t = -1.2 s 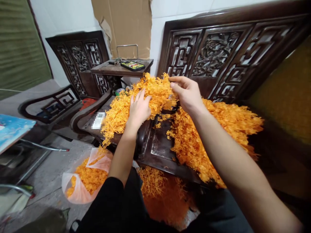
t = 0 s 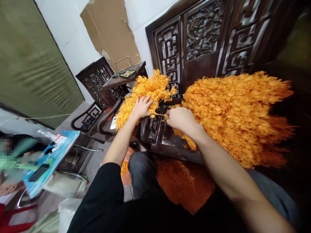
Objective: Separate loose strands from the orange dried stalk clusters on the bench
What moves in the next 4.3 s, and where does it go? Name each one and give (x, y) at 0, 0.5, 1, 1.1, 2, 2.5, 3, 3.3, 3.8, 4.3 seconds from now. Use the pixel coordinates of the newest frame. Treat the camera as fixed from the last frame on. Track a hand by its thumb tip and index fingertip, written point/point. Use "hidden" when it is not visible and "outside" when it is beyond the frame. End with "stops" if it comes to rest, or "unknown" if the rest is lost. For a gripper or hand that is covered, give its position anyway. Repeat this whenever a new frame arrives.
large bunch of orange dried stalks: (142, 97) (142, 100) (141, 105) stops
thin branching orange dried strand: (166, 116) (175, 117) (180, 125) (178, 124) (172, 130) (170, 129) (169, 133) (168, 132) (172, 133) (169, 133)
left hand: (151, 114)/(154, 100) (154, 113)/(158, 105) (187, 130)/(183, 121) (185, 128)/(182, 124) (175, 129)/(176, 133) (171, 125)/(171, 130) (171, 130)/(168, 136) (171, 130)/(167, 136) (177, 137)/(174, 137) (171, 132)/(172, 135)
right hand: (169, 117)/(170, 118) (188, 98)/(188, 99) (180, 124)/(182, 118) (179, 122)/(182, 120) (176, 115)/(171, 114) (178, 130)/(176, 119) (190, 120)/(185, 119) (199, 108)/(197, 93) (173, 133)/(172, 131) (193, 114)/(196, 115)

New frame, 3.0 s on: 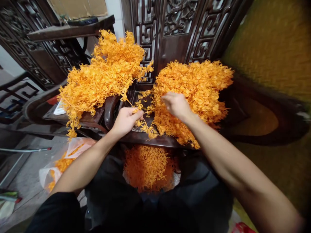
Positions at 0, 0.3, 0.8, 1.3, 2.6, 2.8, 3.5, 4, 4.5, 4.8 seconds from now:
thin branching orange dried strand: (142, 115) (140, 115) (144, 117) (141, 117) (140, 111) (141, 106) (144, 110) (145, 110) (150, 108) (153, 108)
left hand: (144, 111)/(141, 120) (144, 113)/(138, 121) (149, 121)/(146, 121) (144, 114)/(144, 120) (141, 104)/(136, 108) (139, 97)/(135, 102) (144, 103)/(144, 105) (143, 104)/(142, 103) (150, 100)/(150, 100) (152, 97)/(152, 97)
right hand: (163, 101)/(158, 102) (173, 88)/(172, 71) (147, 115)/(145, 114) (169, 92)/(171, 94) (169, 91)/(168, 89) (152, 102)/(149, 97) (144, 112)/(149, 116) (143, 126)/(150, 126) (147, 116)/(152, 121) (157, 113)/(156, 116)

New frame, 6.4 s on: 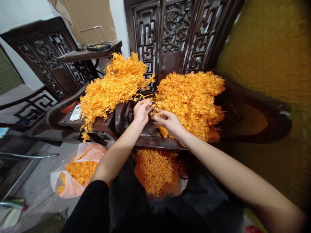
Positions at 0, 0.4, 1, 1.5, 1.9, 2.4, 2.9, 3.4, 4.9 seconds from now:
thin branching orange dried strand: (152, 109) (155, 108) (146, 102) (156, 111) (153, 115) (148, 115) (148, 115) (153, 110) (149, 112)
left hand: (151, 98)/(148, 101) (160, 107)/(151, 102) (148, 102)/(140, 100) (157, 111)/(154, 110) (153, 114)/(152, 114) (149, 109)/(145, 109) (147, 108)/(145, 108) (158, 114)/(151, 115) (149, 115)/(150, 112)
right hand: (153, 116)/(156, 118) (155, 115)/(155, 116) (148, 127)/(149, 130) (163, 109)/(162, 110) (157, 115)/(159, 118) (158, 110)/(160, 108) (151, 115)/(148, 118) (156, 115)/(156, 116) (172, 93)/(173, 86)

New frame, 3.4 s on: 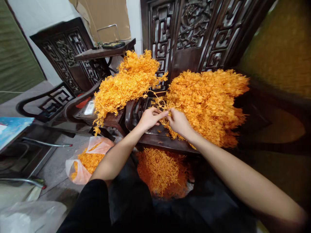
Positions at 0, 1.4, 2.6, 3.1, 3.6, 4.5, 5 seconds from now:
thin branching orange dried strand: (163, 109) (159, 111) (157, 104) (162, 100) (159, 103) (148, 109) (148, 109)
left hand: (168, 114)/(160, 114) (158, 114)/(159, 111) (160, 101)/(156, 102) (167, 100)/(162, 102) (161, 99)/(155, 101) (159, 132)/(157, 128) (153, 140)/(154, 136)
right hand: (166, 115)/(165, 116) (184, 92)/(186, 85) (162, 118)/(160, 118) (163, 104)/(165, 111) (156, 115)/(160, 123) (187, 95)/(190, 92) (188, 89)/(193, 87)

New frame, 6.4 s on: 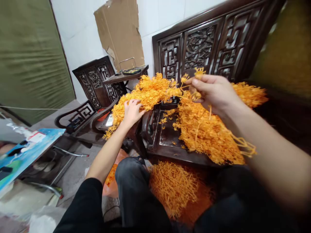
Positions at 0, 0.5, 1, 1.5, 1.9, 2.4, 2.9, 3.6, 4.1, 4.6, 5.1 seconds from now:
thin branching orange dried strand: (210, 113) (221, 162) (247, 173) (227, 165) (218, 166) (231, 168) (234, 161) (219, 156) (225, 155) (222, 158) (206, 154)
left hand: (146, 110)/(146, 107) (197, 134)/(195, 128) (187, 124)/(185, 125) (202, 144)/(205, 143) (199, 150)/(201, 143) (192, 140)/(190, 142) (188, 132)/(190, 124) (179, 118)/(176, 124) (178, 122)/(179, 124) (183, 123)/(183, 122) (199, 129)/(201, 131)
right hand: (189, 80)/(186, 83) (189, 137)/(200, 148) (204, 142)/(214, 148) (198, 147)/(203, 147) (195, 145)/(203, 153) (198, 141)/(209, 151) (202, 134)/(209, 144) (210, 132)/(219, 142) (215, 133)/(222, 143) (205, 136)/(222, 149) (193, 137)/(202, 147)

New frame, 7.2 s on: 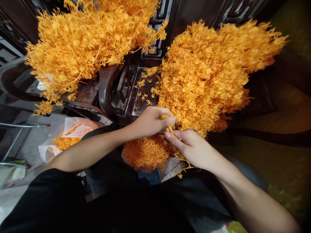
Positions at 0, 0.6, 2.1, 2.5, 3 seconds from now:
thin branching orange dried strand: (177, 146) (188, 151) (183, 136) (174, 132) (180, 138)
left hand: (177, 120)/(168, 128) (153, 95)/(153, 94) (164, 117)/(167, 99) (160, 132)/(173, 120) (177, 162)/(183, 132)
right hand: (163, 133)/(179, 147) (169, 128)/(183, 141) (188, 104)/(188, 113) (199, 99)/(197, 105) (208, 93)/(204, 104)

